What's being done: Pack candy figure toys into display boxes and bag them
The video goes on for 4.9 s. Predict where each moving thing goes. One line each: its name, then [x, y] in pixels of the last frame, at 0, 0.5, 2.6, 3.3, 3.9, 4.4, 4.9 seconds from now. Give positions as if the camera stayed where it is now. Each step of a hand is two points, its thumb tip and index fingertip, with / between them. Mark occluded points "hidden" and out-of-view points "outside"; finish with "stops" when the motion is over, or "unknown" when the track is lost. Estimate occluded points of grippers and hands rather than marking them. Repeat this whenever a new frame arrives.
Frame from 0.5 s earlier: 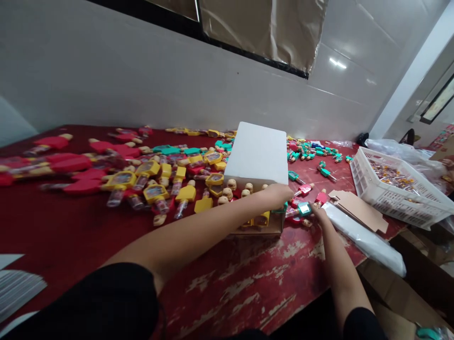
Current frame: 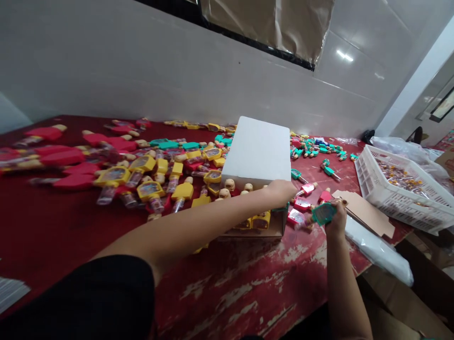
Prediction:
printed cardboard display box: [255, 184] [255, 184] [248, 182] [244, 186] [252, 183] [255, 216] [258, 268]
green candy figure toy: [324, 213] [314, 225] hidden [272, 196] [272, 196] [272, 196] hidden
green candy figure toy: hidden hidden hidden [288, 213] [279, 206] [286, 244] hidden
left hand: [289, 205]/[291, 203] [284, 198]/[287, 197] [288, 186]/[292, 182] [291, 187]/[292, 181] unknown
right hand: [334, 199]/[331, 204] [325, 212]/[326, 215] unknown

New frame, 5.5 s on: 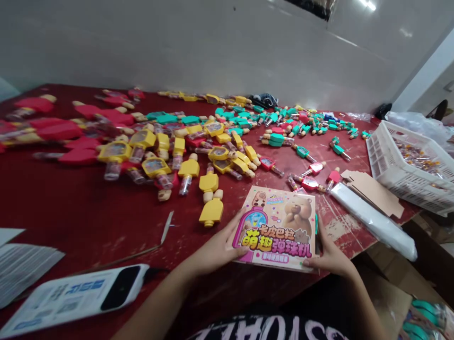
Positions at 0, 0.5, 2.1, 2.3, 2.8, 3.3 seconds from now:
printed cardboard display box: [277, 230] [282, 223] [274, 205] stops
left hand: [252, 247]/[245, 208] [260, 229]/[251, 206] [247, 227]/[239, 221] [240, 225]/[235, 224] [237, 227]/[234, 228] [187, 203]/[182, 198]
right hand: [303, 263]/[317, 212] [310, 234]/[313, 213] [301, 235]/[310, 214] [302, 235]/[309, 219] [304, 233]/[301, 237] [327, 220]/[323, 220]

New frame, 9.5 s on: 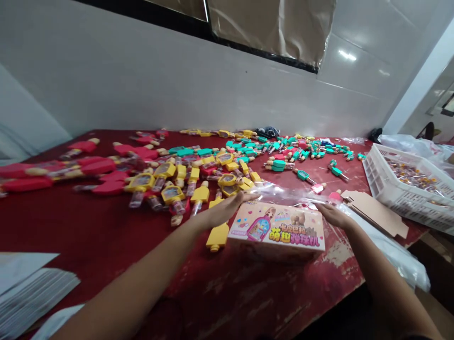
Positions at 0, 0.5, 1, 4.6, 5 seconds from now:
printed cardboard display box: [277, 232] [277, 236] [278, 236] [281, 244] [284, 271]
clear plastic bag: [282, 196] [282, 211] [278, 218] [281, 248] [286, 268]
left hand: [246, 193]/[259, 202] [245, 206]/[245, 204] [236, 220]/[234, 222] [242, 233]/[261, 241] [248, 309]/[243, 236]

